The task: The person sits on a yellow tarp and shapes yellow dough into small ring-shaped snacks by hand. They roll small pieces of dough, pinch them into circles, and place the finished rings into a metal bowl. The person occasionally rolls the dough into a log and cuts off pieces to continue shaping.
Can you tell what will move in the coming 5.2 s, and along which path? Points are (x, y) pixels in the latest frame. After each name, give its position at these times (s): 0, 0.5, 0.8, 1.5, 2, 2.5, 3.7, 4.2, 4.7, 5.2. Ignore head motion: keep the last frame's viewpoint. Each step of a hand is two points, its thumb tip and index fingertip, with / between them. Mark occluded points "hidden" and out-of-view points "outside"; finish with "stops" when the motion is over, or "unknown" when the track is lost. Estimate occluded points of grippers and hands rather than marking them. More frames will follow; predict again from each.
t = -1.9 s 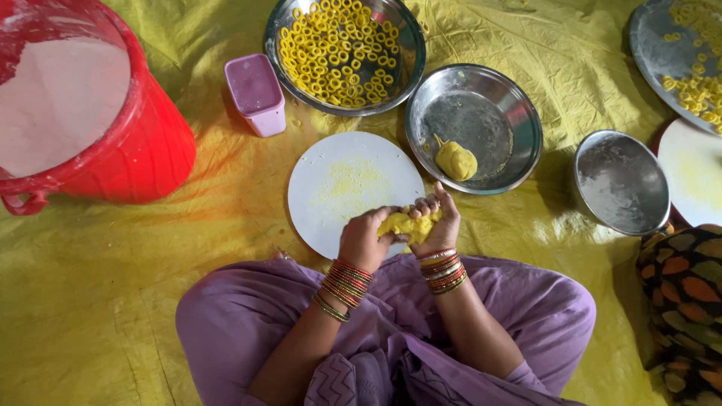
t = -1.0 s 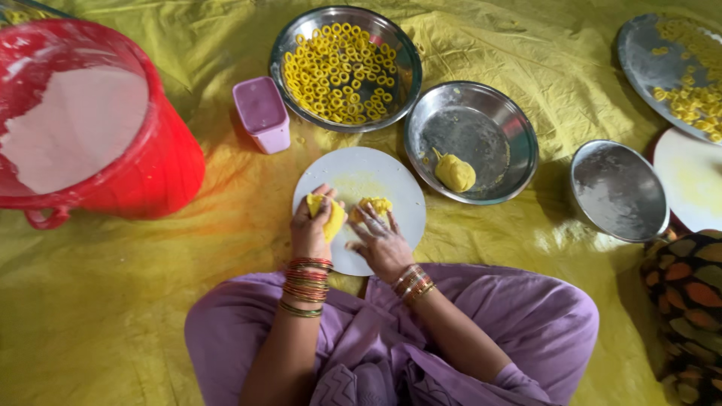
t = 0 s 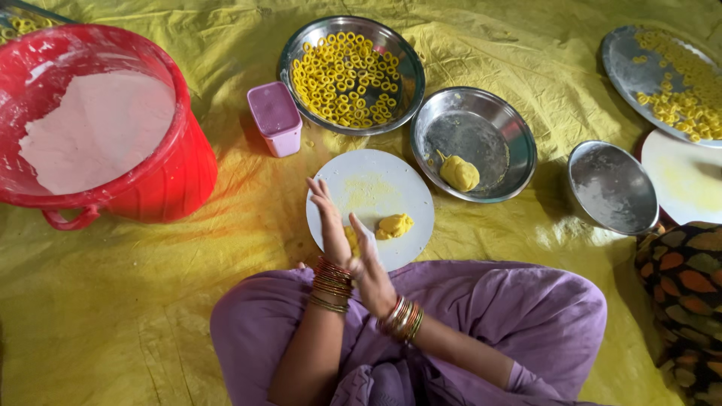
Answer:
yellow dough log: (394, 227) (394, 227) (394, 227) (394, 227) (394, 227) (386, 219) (404, 217) (383, 217) (392, 209) (392, 209)
small yellow dough lump: (351, 239) (426, 214) (521, 165) (482, 172) (479, 180) stops
left hand: (311, 200)/(309, 172) (384, 213)/(378, 185) (367, 193)/(375, 185) (398, 208)/(399, 208) (384, 205)/(377, 186) (313, 186)/(298, 172) (333, 213)/(313, 207) (329, 214)/(316, 206) (155, 94)/(99, 83) (105, 116)/(104, 120)
right hand: (351, 267)/(356, 218) (421, 192)/(420, 185) (541, 142)/(522, 148) (480, 153)/(492, 153) (396, 206)/(398, 182) (373, 230)/(374, 207) (401, 227)/(413, 198) (390, 211)/(394, 186) (422, 203)/(416, 197) (418, 199)/(413, 193)

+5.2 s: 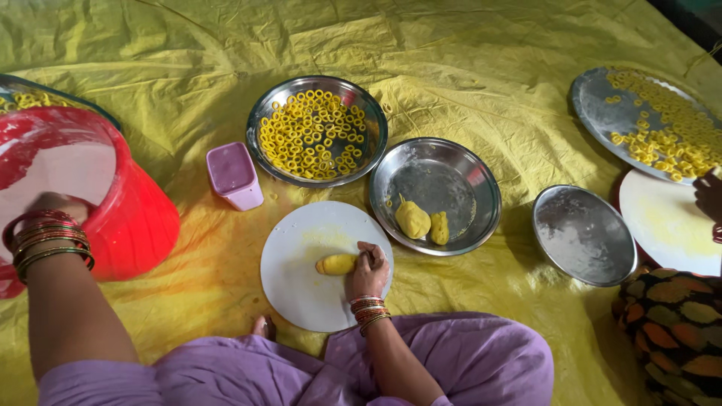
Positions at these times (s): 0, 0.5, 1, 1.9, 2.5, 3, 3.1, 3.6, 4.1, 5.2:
left hand: (67, 190)/(68, 193) (68, 207)/(75, 200) (75, 207)/(86, 202) (67, 197)/(82, 194) (70, 198)/(89, 200) (52, 187)/(45, 188) (57, 171)/(38, 197) (39, 169)/(36, 192) (12, 186)/(22, 181) (290, 249)/(293, 233)

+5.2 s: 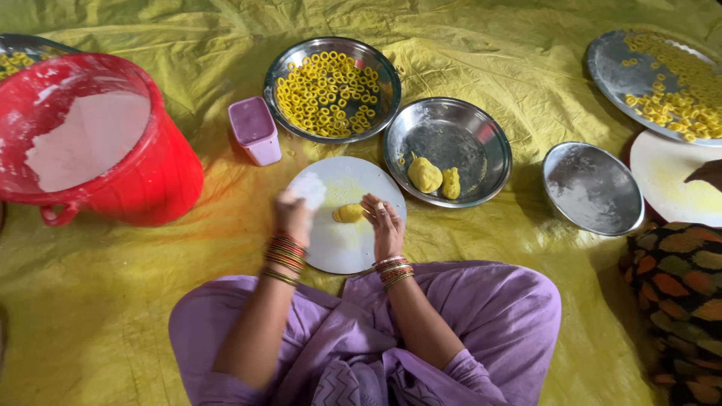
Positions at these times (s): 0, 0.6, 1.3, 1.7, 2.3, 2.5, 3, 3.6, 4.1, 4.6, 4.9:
yellow dough log: (351, 213) (351, 213) (351, 213) (359, 198) (368, 181) (359, 199) (354, 213) (362, 182) (356, 219) (354, 189) (351, 213)
left hand: (313, 195)/(316, 181) (392, 201)/(372, 177) (332, 210)/(317, 183) (321, 223)/(326, 180) (330, 237)/(320, 178) (320, 220)/(326, 174) (329, 200)/(321, 185) (379, 163)/(363, 130) (363, 242)/(347, 200) (372, 169)/(357, 139) (365, 225)/(356, 190)
right hand: (382, 205)/(371, 196) (420, 202)/(369, 190) (375, 197)/(374, 186) (333, 211)/(356, 181) (336, 148)/(369, 125) (331, 204)/(356, 176) (373, 187)/(372, 176) (389, 181)/(392, 171) stops

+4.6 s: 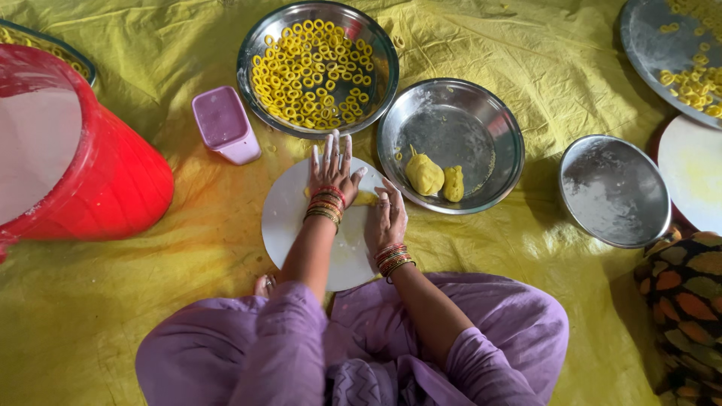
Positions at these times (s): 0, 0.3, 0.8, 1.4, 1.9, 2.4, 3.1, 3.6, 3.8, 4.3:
yellow dough log: (342, 196) (339, 223) (339, 211) (339, 225) (342, 223) (339, 186) (338, 223) (339, 204) (327, 231) (335, 216)
left hand: (364, 170)/(346, 134) (355, 235)/(345, 195) (362, 198)/(346, 164) (365, 231)/(349, 194) (291, 247)/(272, 185) (290, 247)/(273, 187) (289, 236)/(276, 193) (292, 235)/(274, 185) (290, 245)/(269, 188) (276, 210)/(280, 199)
right hand: (384, 192)/(384, 178) (385, 194)/(386, 179) (387, 190)/(384, 178) (387, 192)/(388, 177) (348, 218)/(363, 185) (329, 153)/(365, 119) (322, 239)/(355, 192) (322, 204)/(357, 165) (312, 259)/(342, 212) (283, 204)/(310, 168)

